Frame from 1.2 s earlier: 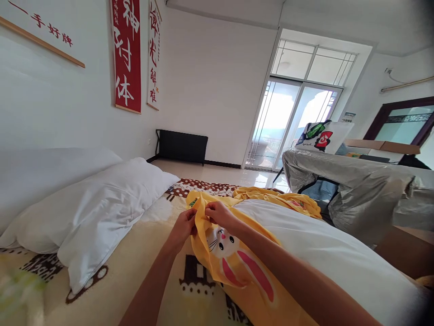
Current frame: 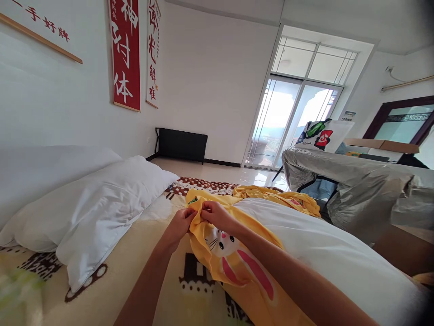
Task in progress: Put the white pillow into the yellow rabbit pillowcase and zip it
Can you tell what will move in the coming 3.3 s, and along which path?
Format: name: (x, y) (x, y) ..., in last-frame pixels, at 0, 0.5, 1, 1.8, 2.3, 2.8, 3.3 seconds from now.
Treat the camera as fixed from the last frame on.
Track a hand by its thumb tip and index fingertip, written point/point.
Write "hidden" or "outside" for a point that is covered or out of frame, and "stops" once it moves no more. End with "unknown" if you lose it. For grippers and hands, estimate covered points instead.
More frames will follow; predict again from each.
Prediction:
yellow rabbit pillowcase: (232, 254) (232, 253) (232, 254) (226, 241) (225, 235) (237, 239) (238, 240)
left hand: (203, 213)/(202, 217) (199, 211)/(200, 214) (199, 210)/(198, 218) (180, 203)/(174, 207) (167, 202)/(162, 203) (169, 201)/(164, 201) (164, 203)/(159, 203)
right hand: (200, 215)/(200, 215) (201, 216)/(199, 220) (206, 221)/(208, 223) (213, 202)/(213, 203) (219, 247)/(217, 238) (301, 264)/(289, 255) (249, 271)/(245, 270)

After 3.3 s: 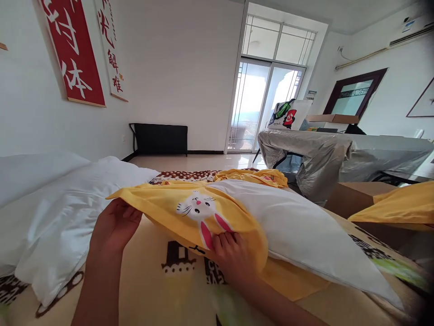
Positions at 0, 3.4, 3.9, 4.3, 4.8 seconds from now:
yellow rabbit pillowcase: (207, 219) (195, 217) (226, 186) (212, 227) (207, 229)
right hand: (221, 244)/(217, 244) (230, 193)/(238, 196) (279, 128)/(283, 140) (241, 210)/(256, 218) (211, 205)/(215, 206)

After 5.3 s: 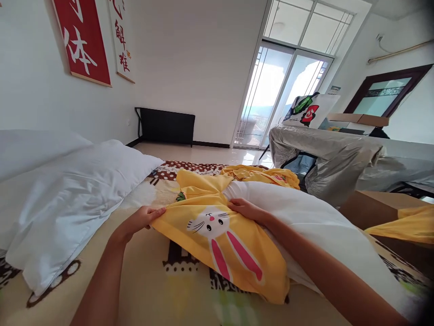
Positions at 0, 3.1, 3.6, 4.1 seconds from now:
yellow rabbit pillowcase: (220, 235) (222, 216) (231, 208) (251, 223)
white pillow: (309, 222) (383, 248) (376, 241) (358, 233)
right hand: (226, 205)/(231, 211) (266, 132)/(287, 151) (276, 133)/(296, 152) (303, 135)/(313, 159)

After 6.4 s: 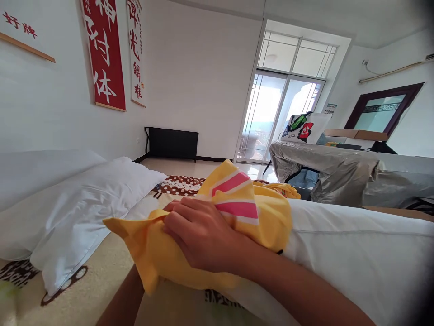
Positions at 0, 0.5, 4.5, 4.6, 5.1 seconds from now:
yellow rabbit pillowcase: (234, 216) (203, 238) (184, 249) (187, 249) (189, 247)
white pillow: (332, 254) (324, 249) (314, 255) (314, 253) (318, 256)
right hand: (166, 227)/(172, 237) (188, 194)/(187, 199) (154, 192)/(153, 201) (152, 194)/(152, 203) (149, 197)/(159, 204)

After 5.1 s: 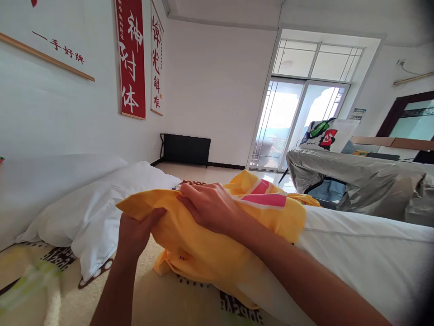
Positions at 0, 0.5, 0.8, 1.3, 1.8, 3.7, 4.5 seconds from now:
yellow rabbit pillowcase: (214, 244) (219, 240) (260, 221) (234, 232) (233, 231) (238, 235) (238, 231)
white pillow: (346, 261) (342, 249) (368, 252) (369, 254) (370, 252) (369, 249) (357, 246)
left hand: (165, 205)/(159, 203) (154, 200)/(156, 204) (161, 208)/(157, 211) (197, 216)/(194, 209) (209, 220)/(208, 217) (191, 206)/(190, 209) (213, 216)/(212, 213)
right hand: (180, 196)/(187, 204) (201, 199)/(215, 209) (184, 215)/(181, 217) (217, 174)/(209, 174) (221, 173)/(212, 170) (237, 181)/(228, 175) (230, 177)/(223, 172)

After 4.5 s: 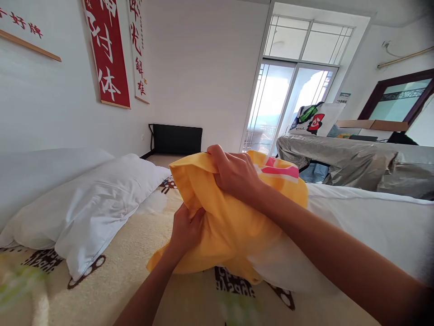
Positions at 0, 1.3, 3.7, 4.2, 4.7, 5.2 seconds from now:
yellow rabbit pillowcase: (227, 219) (221, 220) (178, 217) (175, 200) (177, 201) (178, 189)
white pillow: (342, 226) (355, 224) (284, 225) (289, 244) (282, 233) (256, 223)
left hand: (202, 206)/(202, 203) (194, 209)/(190, 194) (135, 222)/(124, 187) unknown
right hand: (218, 165)/(211, 160) (291, 230)/(283, 211) (275, 164)/(271, 162) (280, 177)/(272, 171) (266, 175)/(260, 180) (251, 178)/(249, 186)

